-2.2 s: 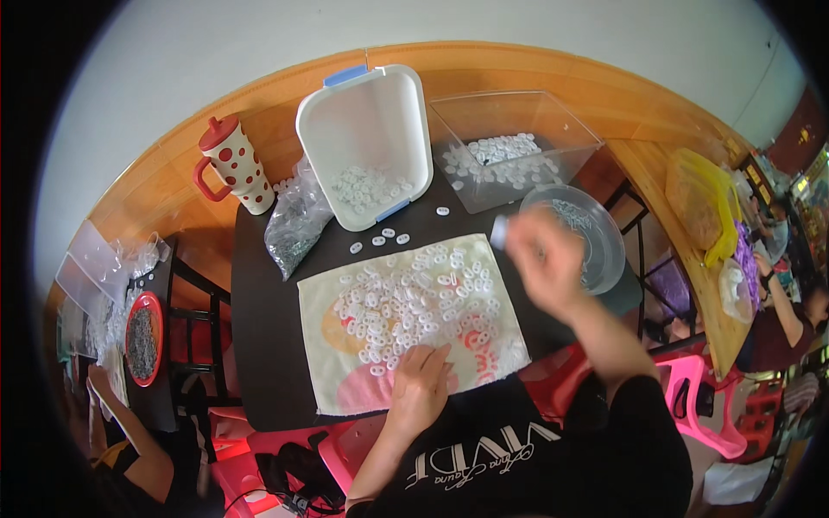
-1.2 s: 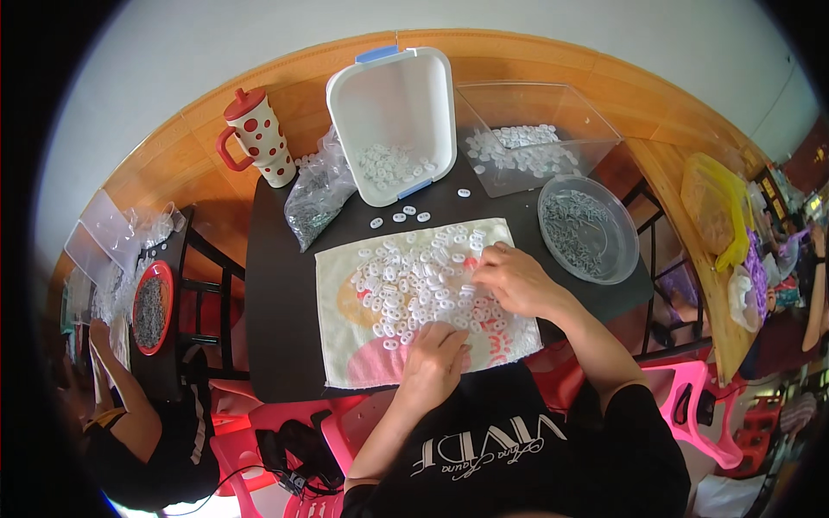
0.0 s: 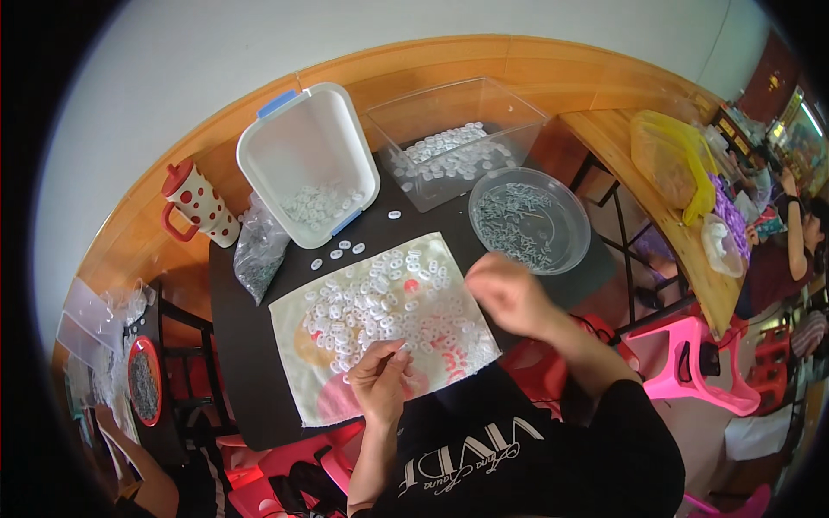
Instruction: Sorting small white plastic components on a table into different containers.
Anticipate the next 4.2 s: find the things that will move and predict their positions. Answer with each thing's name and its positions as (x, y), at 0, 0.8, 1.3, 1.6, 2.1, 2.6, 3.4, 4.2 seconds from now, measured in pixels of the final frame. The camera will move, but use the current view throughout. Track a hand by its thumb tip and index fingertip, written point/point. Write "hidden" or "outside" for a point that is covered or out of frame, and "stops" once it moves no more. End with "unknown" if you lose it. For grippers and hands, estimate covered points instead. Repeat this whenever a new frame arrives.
white oval plastic base: (402, 343) (411, 353) (420, 351) stops
small metal clip: hidden (541, 232) (455, 301) (405, 339) (406, 342) (408, 348) (409, 344) (419, 351)
left hand: (401, 353)/(399, 343) (407, 359)/(405, 352) (415, 360)/(409, 340) stops
right hand: (477, 291)/(470, 287) (545, 235)/(543, 233) (461, 307)/(454, 295) (418, 341)/(403, 333) (417, 340)/(402, 336) (414, 346)/(402, 344) (416, 339)/(402, 332) (470, 314)/(465, 310)

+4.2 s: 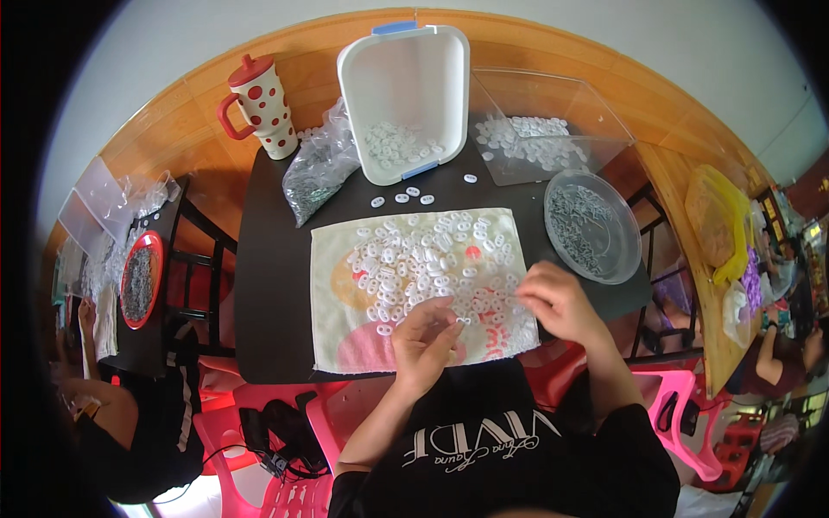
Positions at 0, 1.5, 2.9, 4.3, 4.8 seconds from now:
white oval plastic cover: hidden (475, 305) (471, 317) (465, 334) (474, 315)
left hand: (456, 328)/(450, 300) (463, 331)/(459, 301) (462, 326)/(466, 310) (452, 342)/(460, 329) (470, 326)/(474, 301)
right hand: (523, 298)/(521, 292) (481, 305)/(475, 299) (482, 316)/(476, 316) (482, 346)/(481, 345) (484, 319)/(480, 316)

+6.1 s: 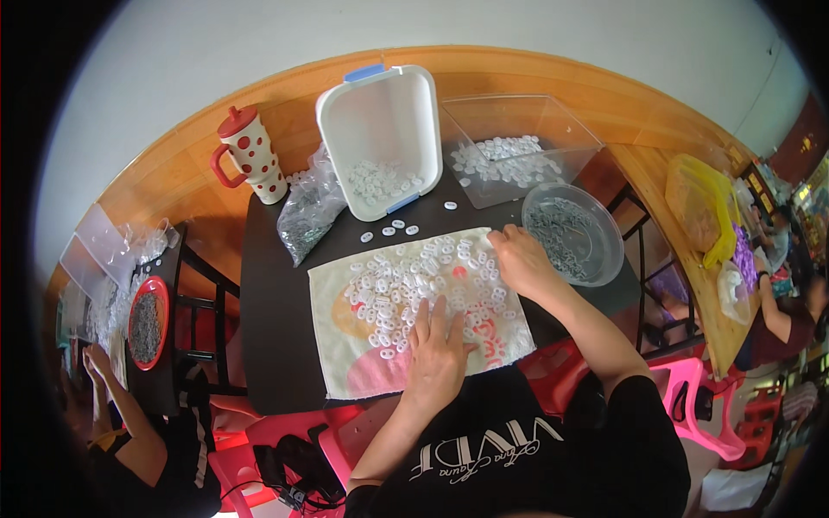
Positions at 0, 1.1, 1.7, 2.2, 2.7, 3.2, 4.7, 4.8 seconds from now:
cream patterned towel: (418, 313) (417, 306) (398, 299) (413, 310) stops
white oval plastic base: hidden hidden (491, 271) (504, 204) (516, 127) hidden hidden hidden
white oval plastic cover: hidden hidden (491, 271) (504, 204) (516, 127) hidden hidden hidden
left hand: (466, 350)/(462, 319) (499, 352)/(503, 346) (422, 285)/(427, 285) (492, 345)/(499, 337) (393, 322)/(399, 310) (334, 273)/(330, 265) (403, 351)/(407, 330) (403, 352)/(405, 331)
right hand: (505, 256)/(496, 248) (508, 268)/(503, 264) (495, 282)/(500, 274) (497, 282)/(495, 279) (528, 131)/(526, 124) (491, 304)/(485, 296) (446, 320)/(435, 314) (448, 329)/(438, 320)

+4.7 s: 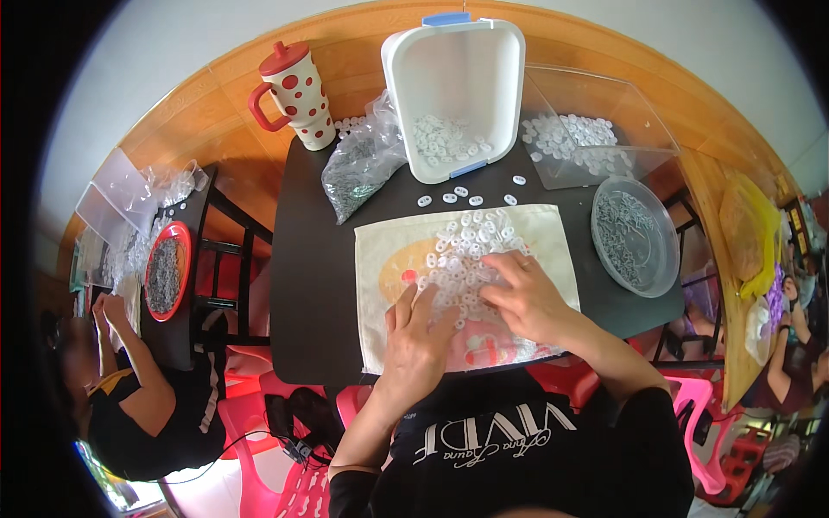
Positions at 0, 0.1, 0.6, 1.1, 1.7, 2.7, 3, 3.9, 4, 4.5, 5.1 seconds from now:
white oval plastic base: hidden hidden (462, 317) (491, 322) (484, 315) (499, 325) (497, 325) (499, 327) (499, 327) (500, 325) (492, 330)
small metal clip: hidden hidden hidden hidden (631, 256) (496, 314) (496, 316) (498, 319) (497, 320) (500, 323) (493, 328)
left hand: (446, 333)/(454, 312) (446, 334)/(453, 312) (458, 328)/(459, 312) (482, 328)/(483, 314) (477, 321)/(484, 306) (490, 333)/(491, 304) (488, 333)/(489, 305) (490, 335)/(492, 309) (491, 334)/(491, 309) (491, 332)/(491, 310) (483, 334)/(485, 318)
right hand: (495, 306)/(487, 298) (497, 315)/(489, 305) (483, 322)/(488, 308) (535, 326)/(536, 316) (641, 268)/(638, 263) (507, 318)/(507, 315) (507, 319)/(506, 316) (506, 323)/(511, 321) (505, 323)/(510, 321) (522, 310)/(519, 305) (533, 306)/(529, 299)

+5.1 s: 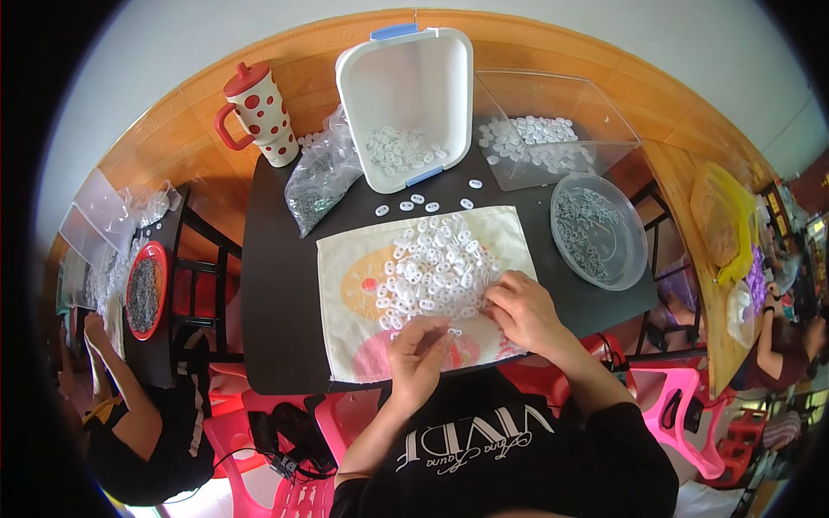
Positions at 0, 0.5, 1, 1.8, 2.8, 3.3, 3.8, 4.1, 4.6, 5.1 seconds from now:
white oval plastic base: (455, 333) (454, 332) (456, 331) (473, 328) (475, 327) (474, 323) (476, 319) (478, 317) (474, 322) (469, 332)
small metal clip: (455, 332) (454, 332) (456, 331) (473, 328) (475, 327) (474, 323) (476, 319) (478, 317) (474, 322) hidden
white oval plastic cover: hidden (495, 314) (500, 312) (500, 299) (480, 311) (474, 318) (476, 317) (478, 316) (474, 322) (469, 332)
left hand: (446, 338)/(446, 321) (445, 339)/(446, 322) (449, 338)/(452, 323) (466, 336)/(468, 311) (474, 337)/(474, 302) (472, 335)/(473, 305) (473, 334)/(473, 304) (474, 334)/(476, 304) (469, 335)/(472, 310) (463, 339)/(470, 322)
right hand: (495, 307)/(490, 300) (511, 312)/(502, 306) (516, 322)/(506, 316) (505, 299)/(508, 299) (486, 306)/(489, 309) (484, 315)/(485, 317) (488, 319)/(485, 315) (490, 315)/(488, 313) (485, 321)/(485, 321) (488, 332)/(477, 330)

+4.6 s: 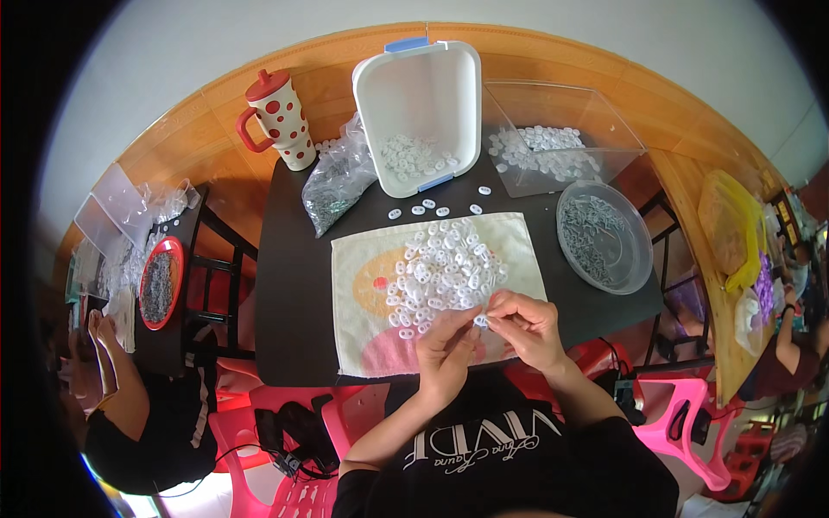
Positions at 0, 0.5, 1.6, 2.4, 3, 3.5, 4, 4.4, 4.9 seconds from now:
white oval plastic base: (481, 321) (475, 332) (471, 340) hidden hidden hidden hidden hidden hidden
white oval plastic cover: (481, 321) (475, 332) (471, 340) hidden hidden hidden hidden hidden hidden
left hand: (475, 334)/(478, 309) (469, 338)/(477, 322) (455, 361)/(468, 348) (469, 350)/(473, 329) stops
right hand: (491, 321)/(491, 320) (495, 333)/(483, 330) (485, 361)/(486, 356) (541, 186)/(543, 188) (509, 289)/(497, 284) (485, 268)/(470, 260) (508, 271)/(497, 262) (472, 259)/(469, 253) (482, 258)/(477, 253)

